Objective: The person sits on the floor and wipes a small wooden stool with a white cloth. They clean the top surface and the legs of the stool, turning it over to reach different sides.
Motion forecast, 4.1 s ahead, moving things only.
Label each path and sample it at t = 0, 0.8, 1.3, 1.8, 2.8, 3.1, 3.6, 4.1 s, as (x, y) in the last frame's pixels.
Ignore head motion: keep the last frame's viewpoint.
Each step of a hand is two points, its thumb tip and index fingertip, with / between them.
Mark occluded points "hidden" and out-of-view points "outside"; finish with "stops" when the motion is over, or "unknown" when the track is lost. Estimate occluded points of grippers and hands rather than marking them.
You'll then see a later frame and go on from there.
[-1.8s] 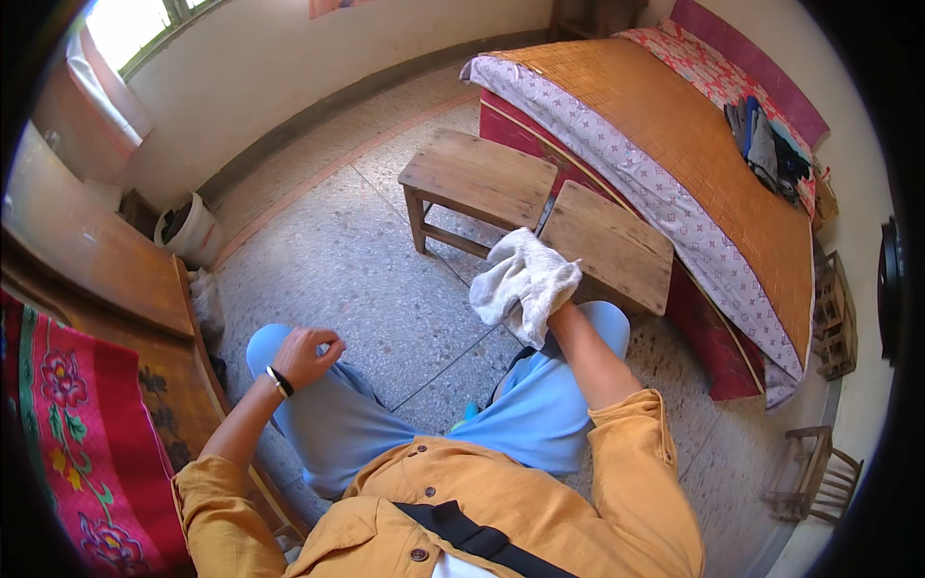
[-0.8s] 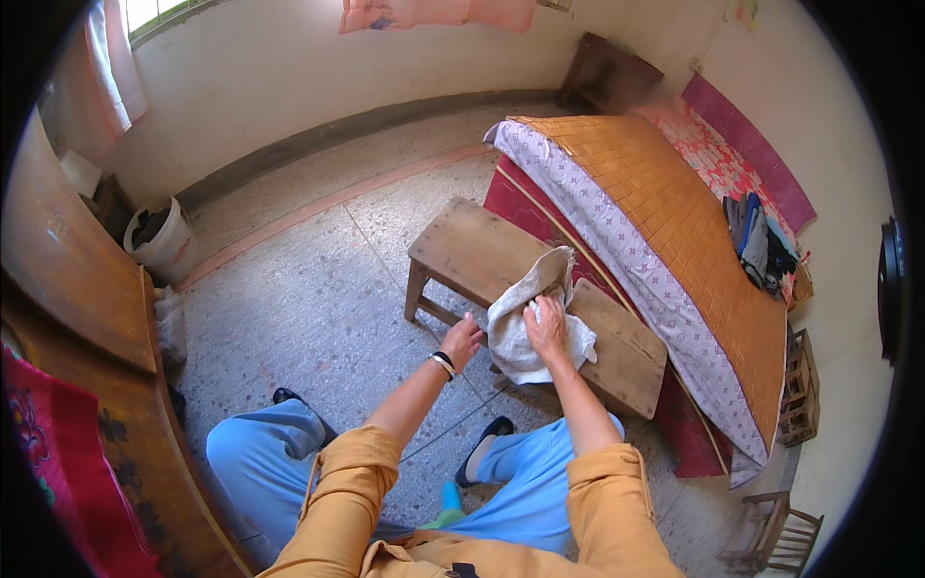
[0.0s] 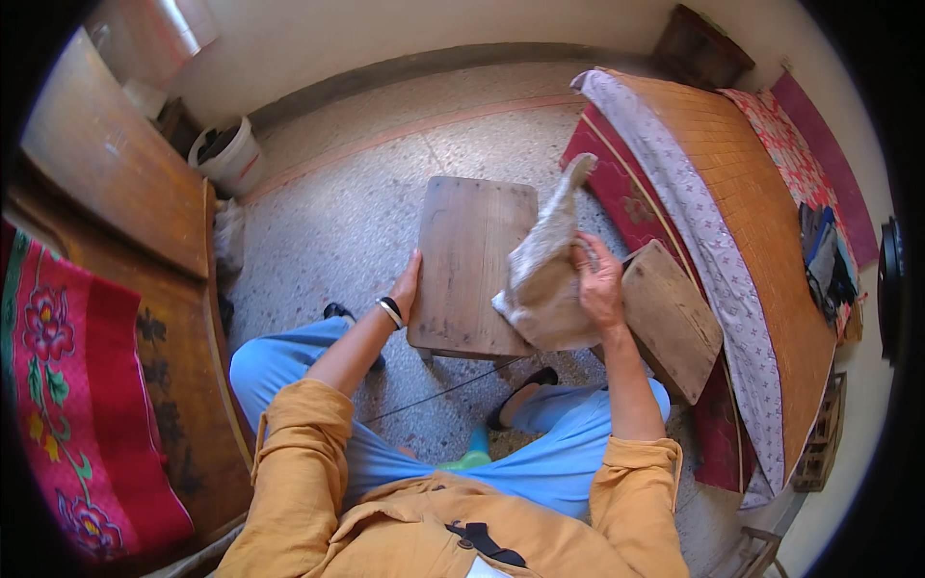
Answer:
white cloth: (549, 272) (455, 272) (473, 218) (481, 322) (481, 227) (418, 296) (506, 259) (435, 307)
small wooden stool: (477, 267) (464, 280) stops
left hand: (417, 249)/(442, 265) (403, 275)/(425, 279) (405, 285)/(428, 290) (410, 263)/(421, 263) (399, 265)/(417, 274) (398, 280)/(407, 266) (410, 269)/(420, 272) (388, 284)/(409, 277)
right hand: (569, 249)/(565, 237) (422, 284)/(416, 256) (441, 215)/(446, 195) (473, 341)/(463, 316) (455, 212)/(458, 194) (389, 296)/(383, 272) (491, 249)/(489, 226) (404, 316)/(392, 295)

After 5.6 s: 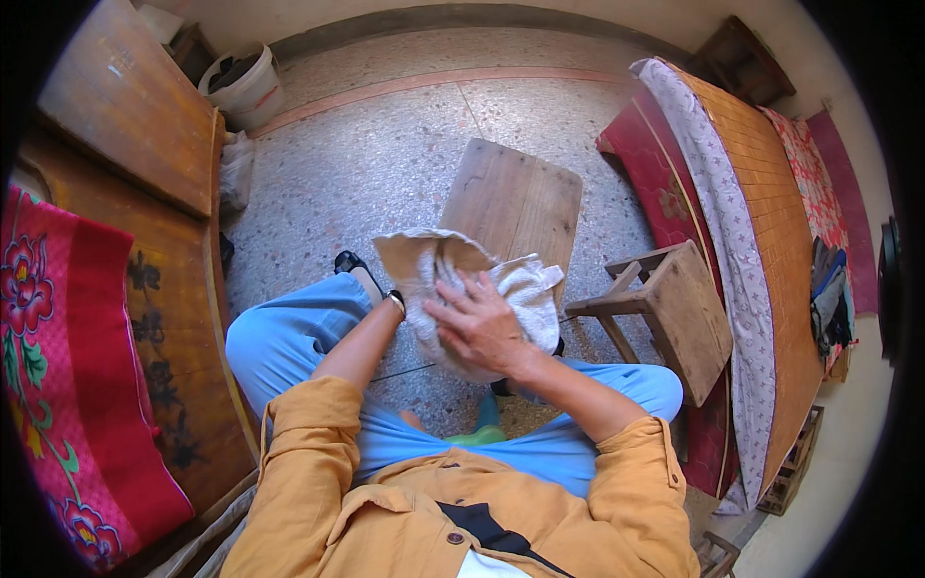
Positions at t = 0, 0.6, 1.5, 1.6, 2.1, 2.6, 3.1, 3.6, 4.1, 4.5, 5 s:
white cloth: (471, 301) (541, 259) (517, 292) (511, 241) (490, 259) (511, 190) (525, 310) (550, 207) (535, 308) (537, 211) (507, 262)
left hand: (429, 245)/(450, 249) (440, 258)/(453, 250) (436, 250)/(454, 255) (436, 253)/(451, 256) (443, 261)/(454, 253) (433, 253)/(448, 253) (439, 261)/(451, 258) (438, 257)/(449, 254) (438, 259)/(449, 252) (438, 255)/(451, 249) (510, 276)/(504, 233)
right hand: (446, 323)/(432, 296) (527, 252)/(529, 224) (499, 302)/(485, 277) (483, 235)/(473, 212) (459, 254)/(451, 231) (484, 174)/(484, 159) (506, 313)/(501, 287) (555, 187)/(565, 165) (525, 313)/(523, 280) (511, 190)/(517, 169) (579, 282)/(567, 273)

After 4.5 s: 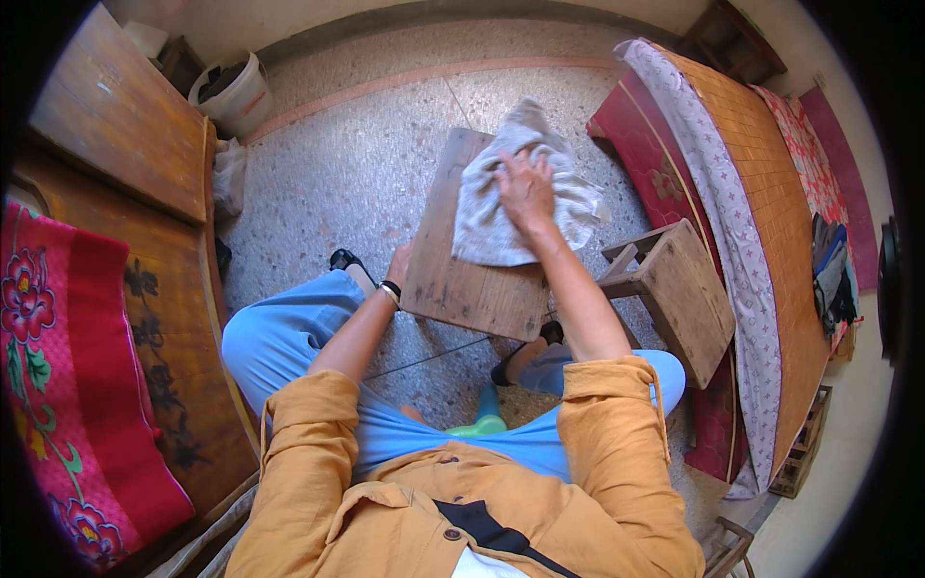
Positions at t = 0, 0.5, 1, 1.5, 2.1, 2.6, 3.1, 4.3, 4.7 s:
white cloth: (520, 195) (490, 248) (498, 181) (469, 239) (447, 219) (470, 252) (456, 275) (486, 299) (488, 224)
left hand: (425, 248)/(438, 240) (495, 261)/(486, 219) (532, 217)/(520, 183) (492, 280)/(500, 240) (449, 258)/(463, 209) (437, 245)/(429, 201) (370, 260)/(385, 253) (265, 234)/(277, 223) (308, 208)/(303, 187)
right hand: (492, 176)/(497, 155) (569, 264)/(557, 256) (556, 261)/(536, 253) (549, 260)/(527, 258) (552, 261)/(535, 255) (523, 273)/(528, 262) (548, 353)/(541, 347) (693, 313)/(693, 296) (670, 279)/(676, 272)

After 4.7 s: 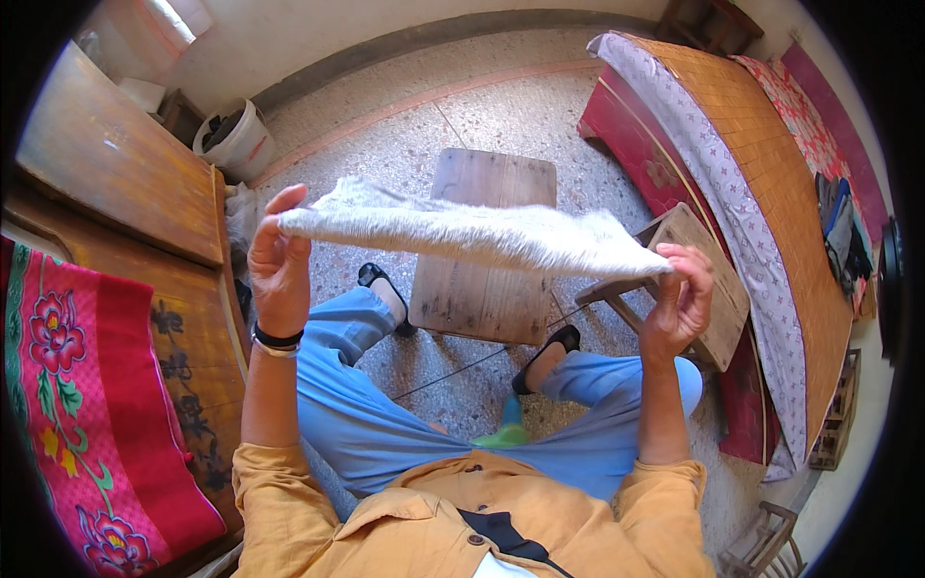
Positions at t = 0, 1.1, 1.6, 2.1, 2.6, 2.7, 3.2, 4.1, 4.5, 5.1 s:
white cloth: (470, 234) (471, 231) (490, 259) (485, 221) (457, 289) (462, 276) (460, 209) (497, 246) (492, 260) (493, 283)
left hand: (312, 237)/(306, 219) (430, 212)/(413, 213) (477, 309)/(495, 269) (499, 241)/(493, 205) (461, 316)/(465, 280) (462, 295)/(464, 259) (461, 223)/(448, 186) (515, 269)/(518, 226) (505, 267)/(518, 232) (507, 299)/(521, 262)
right hand: (661, 264)/(667, 256) (561, 275)/(566, 247) (561, 278)/(563, 260) (547, 284)/(548, 270) (544, 285)/(548, 271) (543, 286)/(548, 271) (544, 285)/(550, 267) (547, 289)/(543, 275) (552, 290)/(541, 275) (553, 290)/(526, 287)

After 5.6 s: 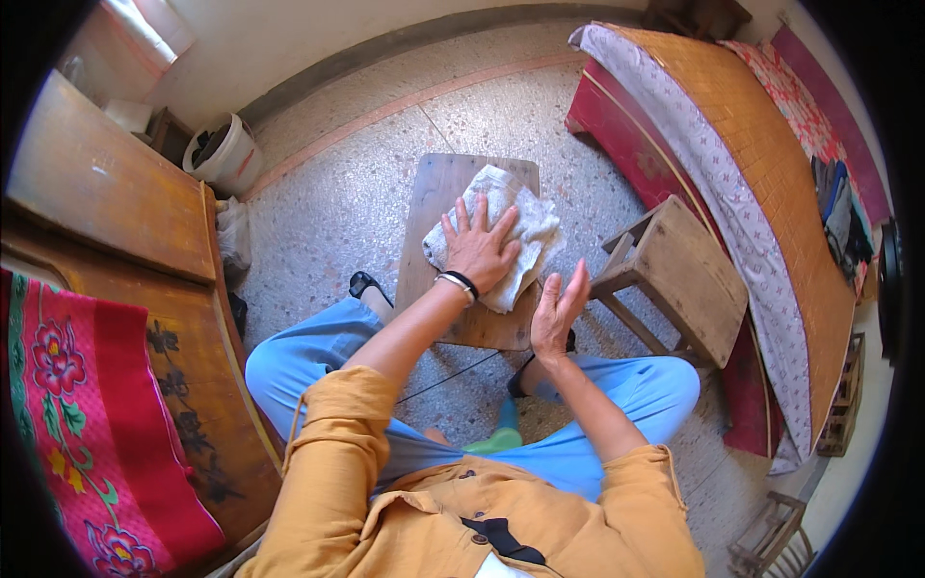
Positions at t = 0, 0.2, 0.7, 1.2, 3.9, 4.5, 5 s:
white cloth: (496, 236) (495, 246) (500, 269) (514, 249) (494, 257) stops
left hand: (508, 241)/(509, 207) (449, 212)/(445, 186) (432, 229)/(415, 200) (431, 228)/(403, 197) (486, 283)/(487, 242) (501, 284)/(484, 227) (483, 284)/(476, 223)
right hand: (545, 276)/(569, 257) (474, 247)/(497, 203) (496, 281)/(493, 248) (513, 255)/(517, 219) (474, 276)/(469, 241) unknown

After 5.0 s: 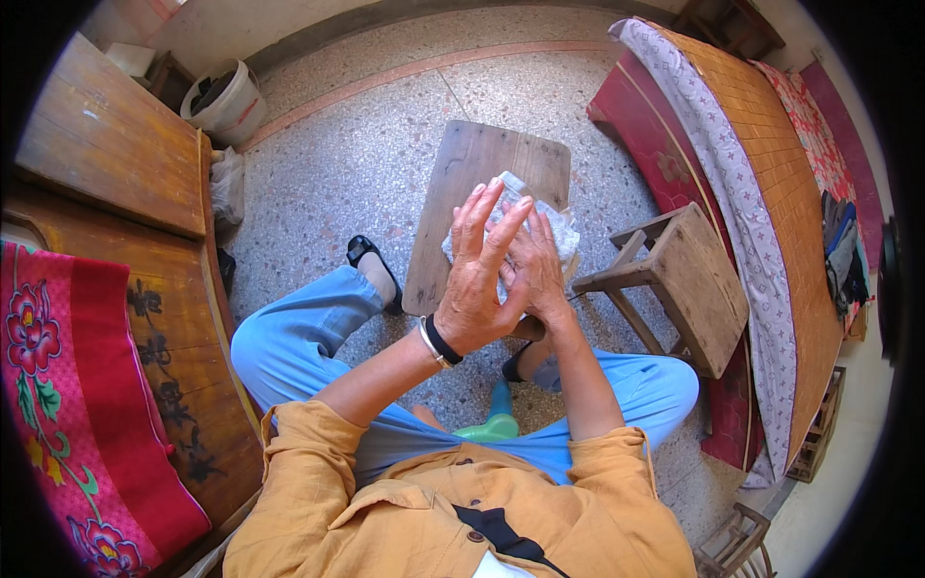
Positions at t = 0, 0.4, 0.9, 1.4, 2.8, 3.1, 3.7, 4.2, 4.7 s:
left hand: (517, 269)/(526, 204) (571, 297)/(549, 196) (515, 258)/(553, 201) (534, 282)/(551, 198) (517, 303)/(537, 207) (498, 264)/(476, 288) (488, 256)/(461, 280) (478, 246)/(456, 269) (462, 240)/(449, 251)

